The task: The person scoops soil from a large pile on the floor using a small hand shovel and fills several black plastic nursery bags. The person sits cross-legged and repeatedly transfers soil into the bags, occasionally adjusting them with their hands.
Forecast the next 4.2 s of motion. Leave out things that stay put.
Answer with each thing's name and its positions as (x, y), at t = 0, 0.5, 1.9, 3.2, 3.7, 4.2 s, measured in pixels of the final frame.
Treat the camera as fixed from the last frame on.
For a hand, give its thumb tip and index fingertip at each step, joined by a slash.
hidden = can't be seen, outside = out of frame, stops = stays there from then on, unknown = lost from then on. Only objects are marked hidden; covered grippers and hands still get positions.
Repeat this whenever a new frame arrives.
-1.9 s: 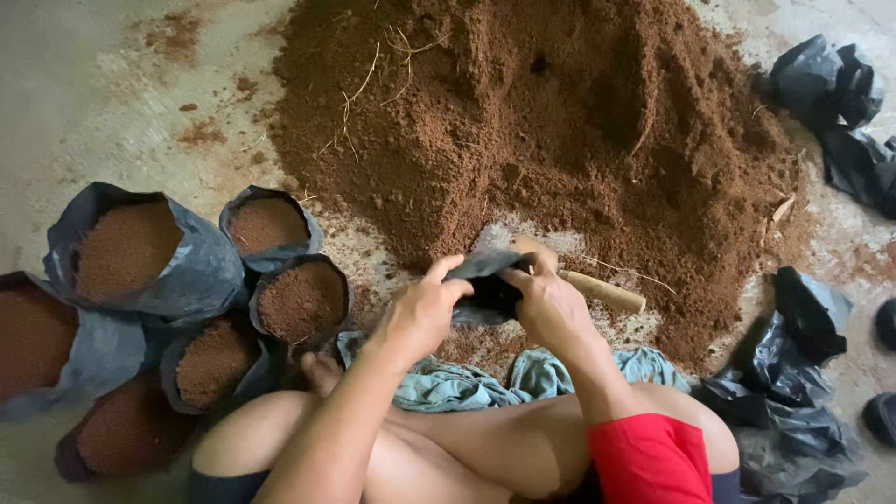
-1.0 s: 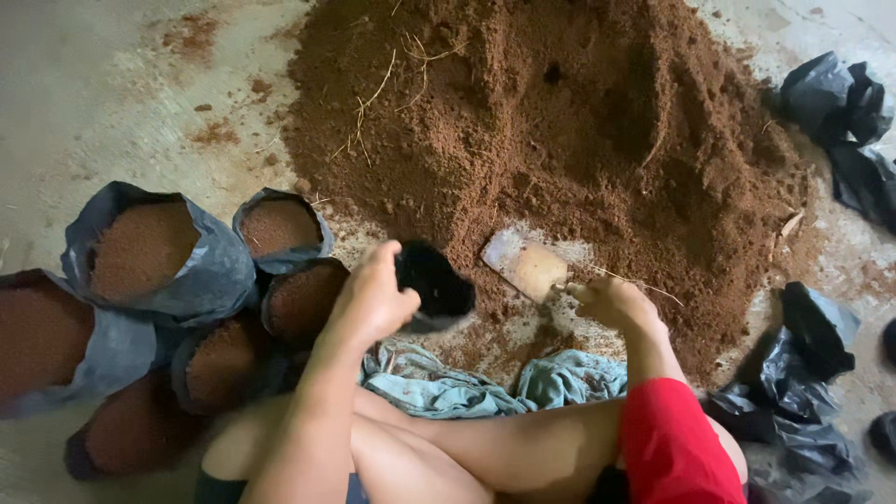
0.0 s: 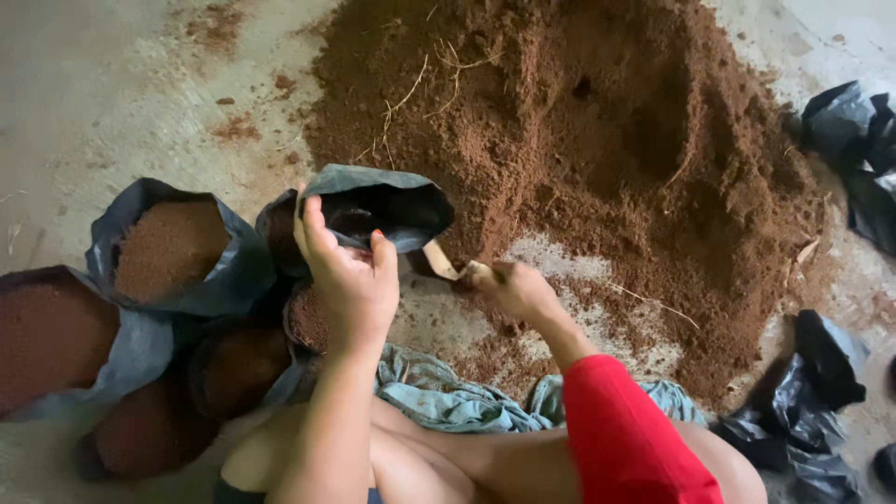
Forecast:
small black plastic nursery bag: (381, 207) (400, 216) (499, 297) stops
hand shovel with wooden handle: (456, 272) (556, 270) (623, 276) (674, 284) (660, 280) (666, 285)
left hand: (377, 237)/(318, 197) (392, 241)/(341, 199) (477, 308)/(470, 255) (482, 313)/(467, 260) stops
right hand: (472, 289)/(482, 283) (579, 282)/(579, 306) (639, 305)/(651, 289) (707, 276)/(713, 274) (702, 267)/(722, 281) (733, 281)/(725, 282)

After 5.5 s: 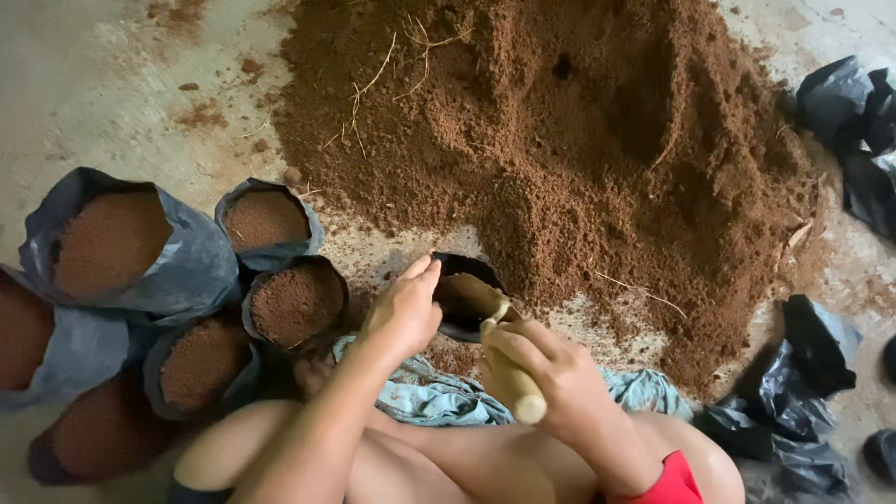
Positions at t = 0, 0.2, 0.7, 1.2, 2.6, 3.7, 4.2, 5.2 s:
small black plastic nursery bag: (466, 295) (467, 291) (459, 291) (458, 292) (466, 277) (461, 279) (457, 281) (453, 283)
hand shovel with wooden handle: (494, 318) (478, 305) (479, 305) (470, 307) (645, 270) (611, 265) (572, 274) (495, 307)
left hand: (428, 309)/(435, 263) (408, 313)/(434, 263) (409, 314)/(418, 260) (405, 315)/(415, 263) (449, 303)/(437, 261) (438, 287)/(429, 252) (436, 291)/(427, 253) (420, 311)/(423, 261)
right hand: (477, 368)/(484, 339) (472, 356)/(463, 330) (483, 363)/(469, 342) (477, 367)/(460, 350) (679, 257)/(686, 267) (675, 258)/(676, 265) (604, 278)/(610, 265) (479, 343)/(483, 326)

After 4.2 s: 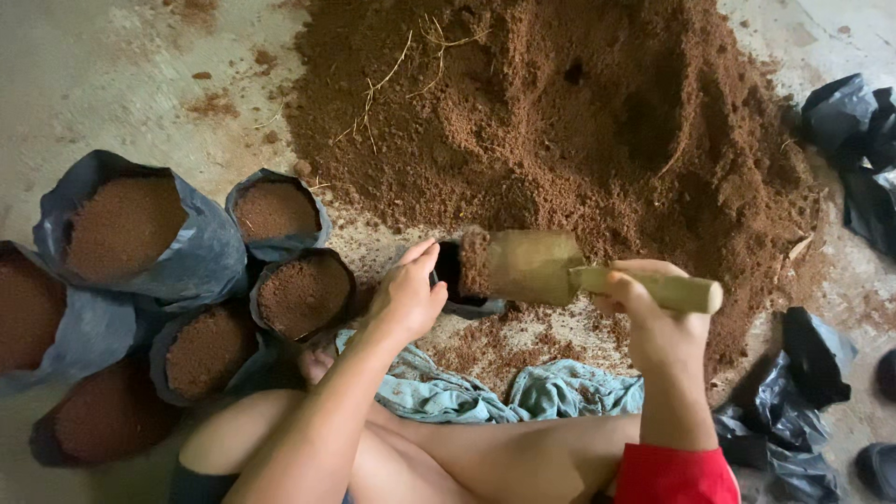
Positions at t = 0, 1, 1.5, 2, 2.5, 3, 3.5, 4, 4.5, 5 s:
hand shovel with wooden handle: (578, 276) (503, 304) (483, 304) (485, 297) (487, 301) (526, 301) (610, 270) (675, 262) (666, 264) (694, 268)
left hand: (442, 287)/(434, 250) (425, 307)/(430, 257) (412, 292)/(430, 259) (414, 297)/(433, 256) (413, 300)/(428, 254) (414, 300)/(436, 257) (424, 306)/(436, 259) (503, 326)/(466, 308) (499, 362)/(503, 312) (485, 291)/(461, 282)
right hand: (610, 280)/(617, 269) (486, 339)/(492, 322) (463, 342)/(468, 320) (474, 334)/(471, 314) (477, 344)/(471, 333) (513, 343)/(514, 323) (621, 324)/(644, 301) (710, 270)/(714, 267) (688, 265)/(695, 263) (713, 265)/(728, 264)

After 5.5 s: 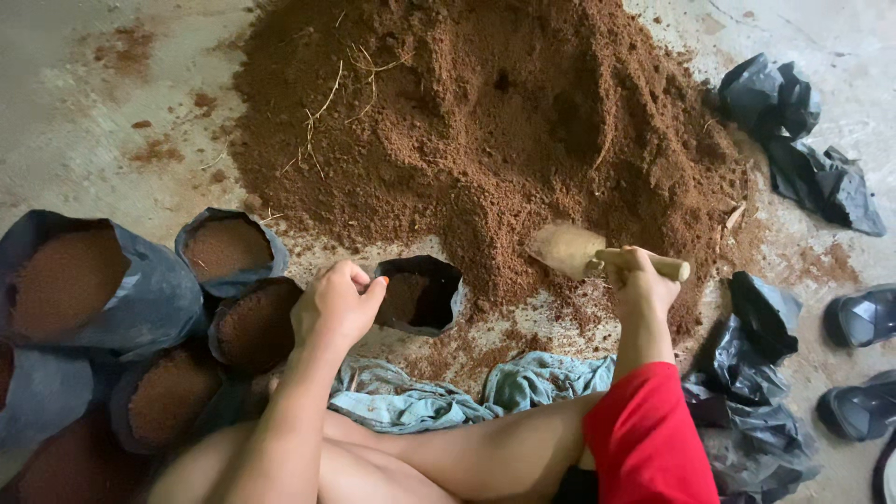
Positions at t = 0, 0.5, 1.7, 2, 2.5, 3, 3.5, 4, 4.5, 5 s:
hand shovel with wooden handle: (601, 256) (601, 254) (519, 269) (491, 276) (442, 299) (519, 268) (630, 242) (598, 237) (584, 251) (603, 247)
left hand: (388, 286)/(361, 291) (393, 283)/(369, 328) (372, 297)/(371, 307) (373, 296)/(375, 304) (372, 300)/(371, 306) (375, 301)/(370, 307) (377, 300)/(374, 307) (374, 299)/(376, 306) (374, 300)/(376, 307) (367, 300)/(358, 329)
right hand: (625, 248)/(639, 256) (631, 245)/(644, 257) (556, 263)/(563, 256) (503, 297)/(507, 278) (443, 329)/(439, 305) (531, 291)/(541, 270) (629, 236)/(651, 237) (605, 238)/(621, 236) (606, 252)/(620, 249) (648, 254)/(651, 254)

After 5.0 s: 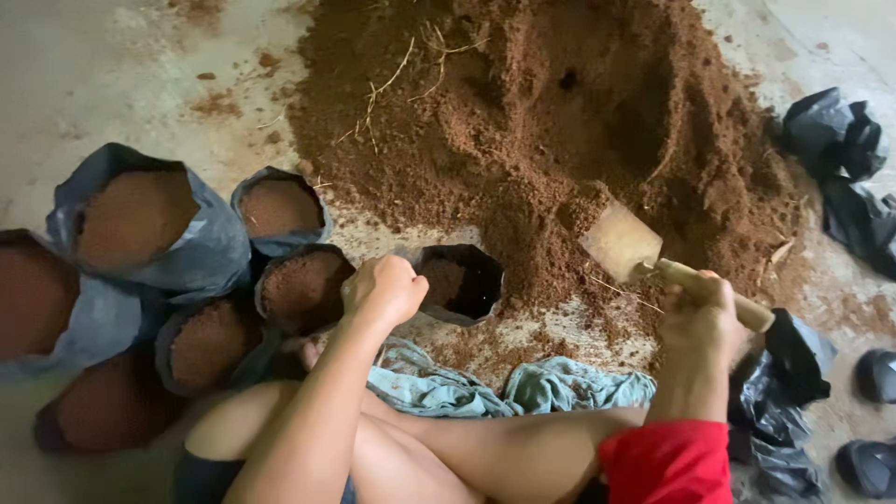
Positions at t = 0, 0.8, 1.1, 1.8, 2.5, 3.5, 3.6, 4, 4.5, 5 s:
hand shovel with wooden handle: (652, 263) (571, 271) (536, 281) (498, 288) (512, 289) (670, 310) (664, 308) (629, 293) (647, 286) (611, 281)
left hand: (414, 281)/(402, 308) (418, 279)/(418, 288) (420, 280)/(414, 287) (419, 286)/(414, 294) (413, 286)/(401, 308) (418, 288)/(410, 305) (419, 289)/(418, 304) (423, 288)/(422, 299) (424, 288)/(425, 299) (418, 287)/(408, 309)
right hand: (700, 277)/(703, 277) (613, 278)/(625, 269) (538, 315)/(544, 292) (488, 331)/(478, 307) (501, 327)/(503, 310) (712, 303)/(717, 304) (706, 309)/(719, 312) (662, 289)/(671, 289) (698, 281)/(700, 288) (677, 282)/(684, 284)

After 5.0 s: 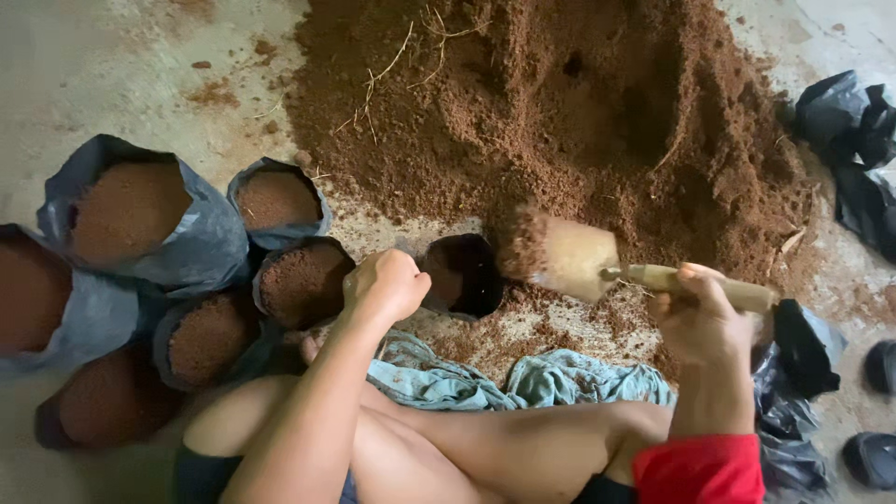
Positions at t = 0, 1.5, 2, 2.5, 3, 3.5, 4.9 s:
hand shovel with wooden handle: (615, 272) (498, 290) (547, 284) (701, 253) (635, 265) (647, 257) (532, 280)
left hand: (417, 279)/(408, 301) (419, 279)/(410, 301) (421, 280)/(410, 296) (425, 280)/(424, 295) (424, 281)/(425, 295) (421, 278)/(425, 297) (423, 278)/(412, 284)
right hand: (683, 273)/(690, 275) (498, 347)/(491, 323) (560, 334)/(570, 304) (710, 250)/(734, 253) (656, 267)/(670, 278) (684, 262)/(694, 277) (535, 302)/(535, 296)

